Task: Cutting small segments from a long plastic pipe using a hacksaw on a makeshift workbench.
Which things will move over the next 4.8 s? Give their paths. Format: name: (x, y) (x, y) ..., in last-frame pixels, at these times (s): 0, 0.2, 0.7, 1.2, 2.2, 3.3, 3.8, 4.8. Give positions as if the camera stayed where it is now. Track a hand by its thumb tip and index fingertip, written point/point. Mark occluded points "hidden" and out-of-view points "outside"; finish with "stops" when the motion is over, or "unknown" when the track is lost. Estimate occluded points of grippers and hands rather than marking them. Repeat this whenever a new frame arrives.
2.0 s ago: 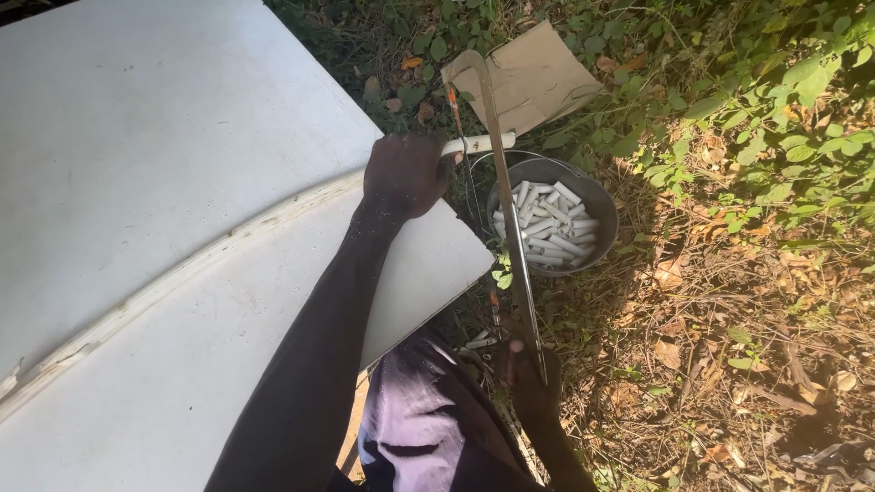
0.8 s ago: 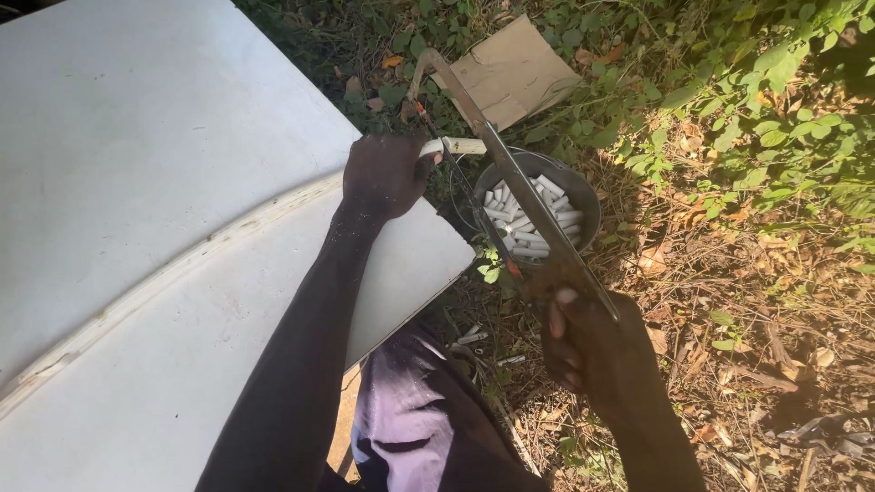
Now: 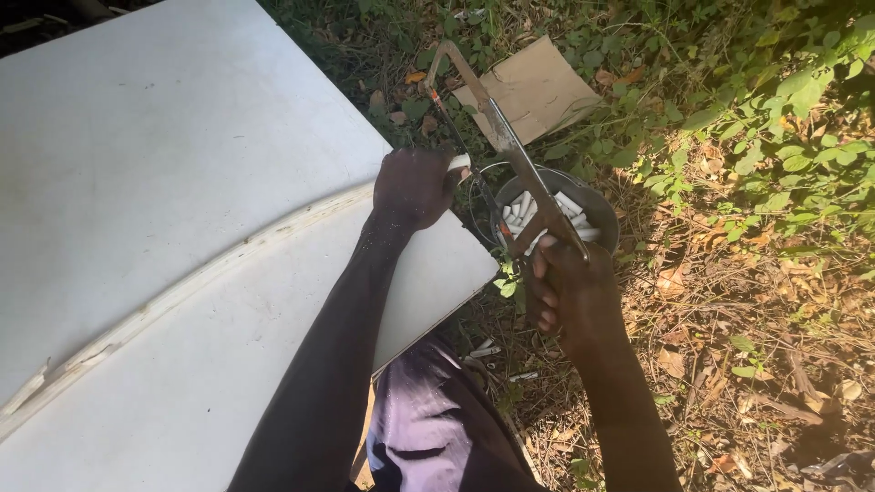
rusty hacksaw: (509, 148) (495, 140) (298, 195) (312, 212) (312, 212) (312, 212) (312, 212) (502, 146)
long white plastic pipe: (235, 256) (233, 253) (221, 269) (230, 256) (237, 253) stops
short white pipe segment: hidden (475, 176) (469, 182) (467, 179) (527, 298) hidden hidden hidden
right hand: (540, 242)/(533, 276) (506, 243)/(507, 272) (406, 247)/(398, 234) (492, 202)/(463, 208) (528, 294)/(525, 282) (483, 149)/(478, 144) (399, 289)/(401, 239) (535, 261)/(517, 306)

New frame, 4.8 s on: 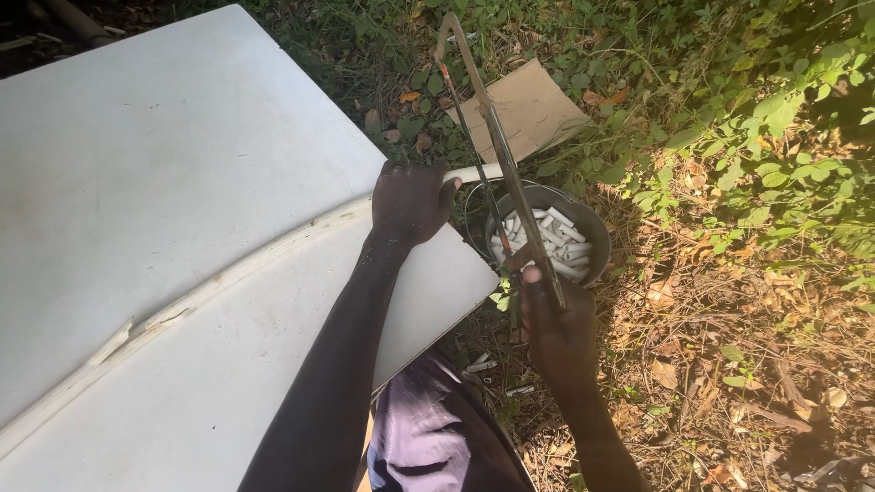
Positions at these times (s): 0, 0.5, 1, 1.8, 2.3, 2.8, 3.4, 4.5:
rusty hacksaw: (505, 164) (489, 186) (493, 192) (507, 209) (492, 176) (498, 176) (505, 203) (498, 178)
right hand: (540, 272)/(523, 316) (519, 291)/(519, 336) (520, 303)/(524, 348) (535, 327)/(542, 370) (528, 274)/(519, 319) (524, 282)/(512, 304) (529, 313)/(515, 342) (526, 273)/(517, 321)

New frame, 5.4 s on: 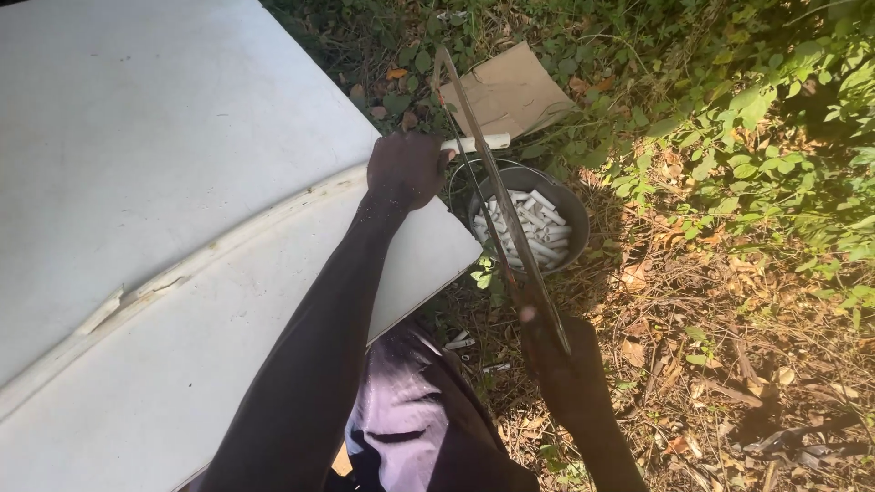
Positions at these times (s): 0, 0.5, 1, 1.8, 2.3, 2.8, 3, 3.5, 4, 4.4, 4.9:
rusty hacksaw: (503, 201) (493, 163) (480, 157) (483, 160) (487, 151) (518, 205) (526, 214) (515, 155) (520, 177) (542, 191) (504, 167)
right hand: (524, 313)/(524, 357) (522, 264)/(511, 312) (511, 259)/(496, 308) (501, 265)/(497, 266) (503, 249)/(507, 244) (542, 311)/(543, 354) (552, 322)/(555, 356) (575, 233)/(543, 234) (587, 267)/(551, 291) (605, 284)/(566, 294) (554, 265)/(521, 271)

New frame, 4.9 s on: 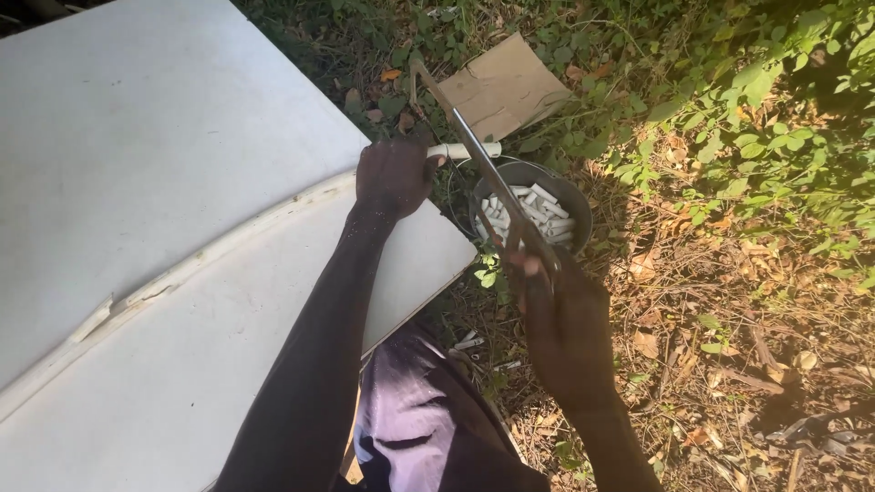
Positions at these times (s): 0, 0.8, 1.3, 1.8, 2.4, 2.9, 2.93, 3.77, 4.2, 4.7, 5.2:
rusty hacksaw: (484, 164) (476, 161) (478, 176) (485, 150) (313, 185) stops
long white plastic pipe: (234, 236) (243, 251) (243, 246) (236, 248) (217, 255) (203, 302) (200, 312) (212, 322) (256, 276) (226, 256) (242, 246)
left hand: (440, 155)/(423, 165) (445, 148)/(427, 155) (441, 147)/(424, 157) (439, 156)/(419, 174) (404, 148)/(410, 157) (353, 185)/(358, 192) (349, 187)/(354, 194) (366, 213)/(367, 216) (379, 206)/(379, 207) (367, 214)/(364, 211) (363, 219)/(358, 213)
right hand: (542, 262)/(512, 269) (509, 275)/(502, 304) (508, 291)/(500, 327) (507, 265)/(509, 284) (439, 239)/(427, 182) (429, 263)/(421, 262) (427, 266)/(419, 266) (454, 263)/(460, 259) (546, 254)/(539, 251) (467, 159)/(460, 145) (482, 148)/(471, 136)

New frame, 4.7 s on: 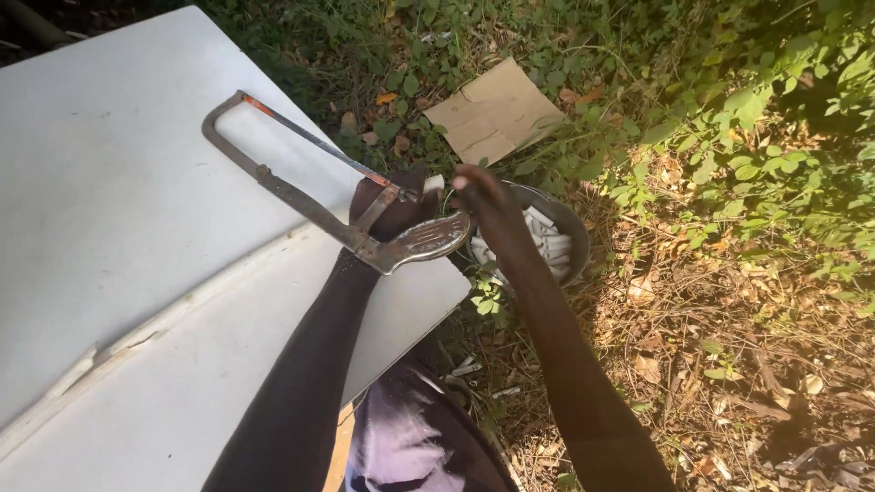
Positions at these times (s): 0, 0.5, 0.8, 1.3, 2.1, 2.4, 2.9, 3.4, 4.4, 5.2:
long white plastic pipe: (219, 283) (236, 273) (231, 274) (231, 266) (231, 264) (230, 269) (230, 272) (230, 280) (251, 267) (250, 268)
left hand: (363, 238)/(360, 235) (359, 243)/(354, 237) (371, 245)/(365, 236) (371, 252)/(364, 241) (366, 261)/(355, 244) (411, 215)/(397, 195) (435, 196)/(418, 171) (422, 180)/(402, 146) (440, 196)/(408, 185) (435, 189)/(397, 174)
right hand: (462, 185)/(456, 171) (478, 173)/(466, 162) (467, 182)/(469, 175) (456, 181)/(470, 177) (465, 173)/(463, 181) (466, 168)/(468, 183) (466, 156)/(477, 182) (472, 149)/(486, 171) (515, 135)/(521, 153) (513, 121)/(515, 149)

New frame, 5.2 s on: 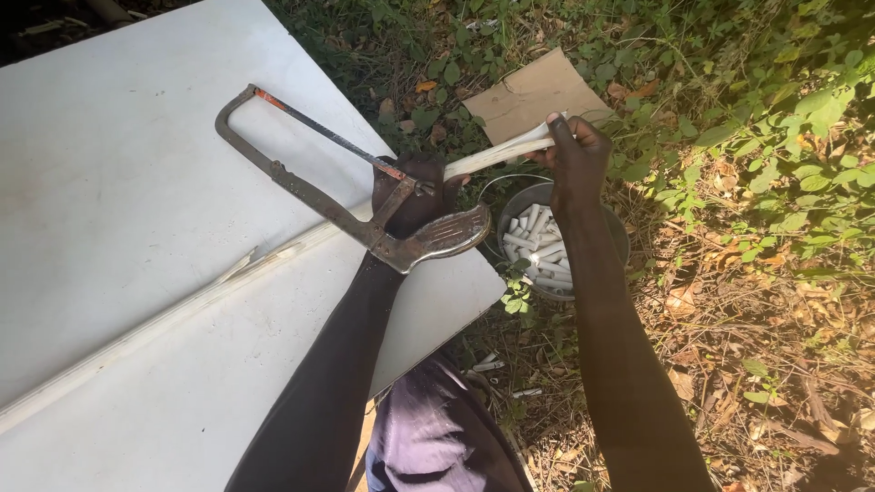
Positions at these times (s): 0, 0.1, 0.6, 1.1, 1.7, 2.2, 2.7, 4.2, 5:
rusty hacksaw: (325, 205) (325, 205) (325, 205) (325, 205) (338, 196) (336, 168) (559, 142) (516, 216) (557, 271)
left hand: (469, 186)/(431, 168) (469, 185)/(430, 166) (485, 184)/(447, 176) (481, 186)/(452, 178) (477, 192)/(461, 180) (473, 181)/(466, 164) (459, 199)/(459, 181) (478, 197)/(458, 195) (477, 196)/(455, 199)
right hand: (556, 119)/(556, 148) (554, 118)/(556, 147) (555, 134)/(551, 160) (585, 165)/(589, 162) (433, 251)/(418, 229) (449, 212)/(430, 199) (575, 261)/(549, 274) (546, 343)/(542, 389) (586, 393)/(569, 430)

